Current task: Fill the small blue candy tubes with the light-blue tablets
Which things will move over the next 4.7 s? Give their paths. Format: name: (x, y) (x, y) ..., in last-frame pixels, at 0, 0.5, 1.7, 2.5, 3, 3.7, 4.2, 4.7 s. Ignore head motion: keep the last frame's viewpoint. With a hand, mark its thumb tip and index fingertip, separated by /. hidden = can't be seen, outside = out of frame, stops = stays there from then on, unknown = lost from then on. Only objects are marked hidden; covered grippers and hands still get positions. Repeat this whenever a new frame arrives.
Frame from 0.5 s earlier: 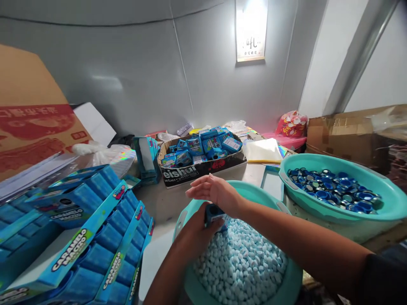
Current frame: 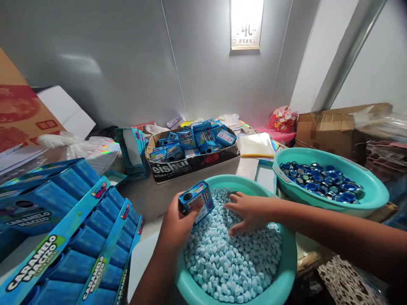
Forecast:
small blue candy box: (197, 202) (209, 201) (215, 203) (213, 211) stops
left hand: (201, 200)/(192, 195) (214, 202)/(206, 195) (216, 212)/(213, 202) stops
right hand: (230, 238)/(224, 210) (228, 249)/(225, 227) (192, 167)/(194, 169) (198, 166)/(200, 170) (194, 170)/(199, 172) (196, 171)/(201, 174) (199, 170)/(200, 174) (200, 171)/(200, 177)

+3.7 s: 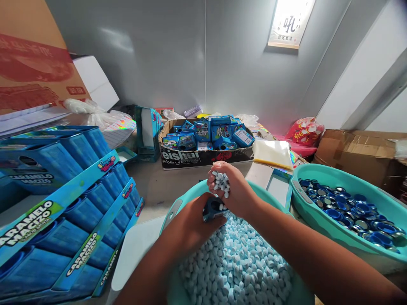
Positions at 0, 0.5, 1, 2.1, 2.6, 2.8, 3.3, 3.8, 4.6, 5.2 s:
small blue candy box: (214, 209) (214, 209) (214, 210) (214, 209) (214, 211) (213, 212) (214, 210) (208, 198) (200, 201) (201, 191)
handful of light-blue tablets: (221, 183) (221, 180) (220, 185) (219, 187) (217, 190) (217, 188) (216, 196) hidden hidden hidden
left hand: (222, 218)/(221, 202) (222, 217)/(221, 202) (223, 217)/(221, 203) (221, 217)/(222, 199) (220, 216)/(220, 194) (219, 216)/(221, 195) (219, 215)/(219, 196) (214, 203)/(205, 189) (213, 200)/(208, 190) (212, 196)/(200, 180)
right hand: (212, 166)/(215, 170) (217, 166)/(215, 170) (216, 166)/(214, 173) (215, 166)/(218, 177) (214, 168)/(217, 180) (214, 169)/(216, 182) (212, 170)/(217, 184) (219, 173)/(222, 180) (208, 195)/(207, 201) (210, 175)/(211, 161)

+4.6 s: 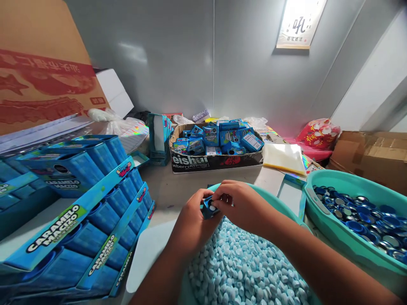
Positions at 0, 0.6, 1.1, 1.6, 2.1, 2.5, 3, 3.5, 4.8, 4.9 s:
small blue candy box: (210, 208) (212, 197) (147, 232) (205, 197) (216, 216) (217, 220) stops
handful of light-blue tablets: hidden hidden hidden hidden (234, 197) (220, 195) (216, 198) (218, 202) (214, 197) (214, 197)
left hand: (223, 208)/(218, 197) (222, 204)/(210, 187) (150, 230)/(132, 231) (207, 196)/(189, 187) (219, 221)/(211, 217) (224, 228)/(219, 206) (226, 228)/(225, 204) (227, 230)/(226, 209) stops
right hand: (218, 202)/(217, 209) (220, 182)/(221, 167) (203, 257)/(199, 225) (220, 252)/(218, 239) (218, 191)/(222, 194) (213, 173)/(218, 186) (210, 178)/(216, 187) (212, 182)/(218, 187) (217, 182)/(224, 195) (218, 182)/(223, 195)

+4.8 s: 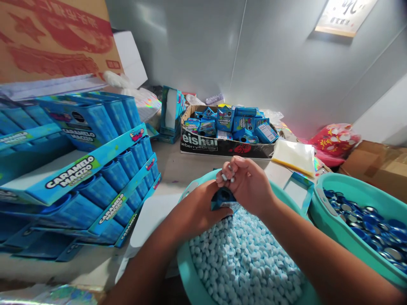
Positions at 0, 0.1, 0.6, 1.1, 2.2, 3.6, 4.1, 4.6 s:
small blue candy box: (225, 201) (224, 201) (225, 200) (225, 200) (225, 200) (159, 214) hidden hidden
small blue candy box: (207, 128) (207, 128) (207, 128) (207, 128) (207, 128) (207, 128) (218, 123) (230, 118)
handful of light-blue tablets: (228, 174) (228, 173) (227, 174) (227, 175) (223, 183) hidden hidden hidden
left hand: (230, 211)/(231, 190) (230, 210)/(231, 190) (230, 210)/(232, 189) (230, 210)/(232, 190) (229, 208)/(232, 189) (159, 206)/(146, 196) (226, 111)/(223, 99) (239, 119)/(233, 109)
right hand: (234, 159)/(238, 173) (235, 159)/(238, 173) (237, 157)/(236, 174) (238, 155)/(236, 173) (239, 156)/(242, 186) (220, 256)/(205, 225) (214, 224)/(213, 213) (213, 225)/(232, 215)

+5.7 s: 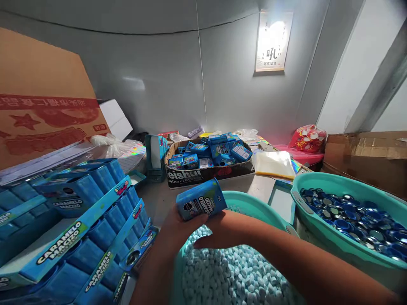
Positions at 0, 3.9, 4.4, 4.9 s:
small blue candy box: (201, 201) (212, 207) (210, 211) (220, 219)
handful of light-blue tablets: hidden (215, 246) (222, 217) (221, 185)
left hand: (208, 209)/(197, 194) (212, 212)/(208, 202) (212, 213)/(206, 198) (217, 225)/(220, 208)
right hand: (195, 251)/(185, 219) (199, 229)/(196, 245) (211, 199)/(211, 208) (216, 168)/(216, 173)

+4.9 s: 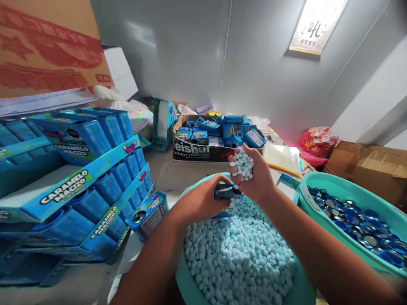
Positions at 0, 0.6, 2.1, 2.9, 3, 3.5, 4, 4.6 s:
handful of light-blue tablets: (243, 164) (246, 167) hidden (239, 173) (239, 172) (239, 177) (240, 173) (239, 172)
left hand: (228, 203)/(232, 188) (231, 205)/(233, 190) (230, 203)/(226, 191) (231, 204)/(236, 188) (230, 204)/(235, 190) (229, 202)/(233, 184) (228, 204)/(236, 194) (228, 199)/(222, 189)

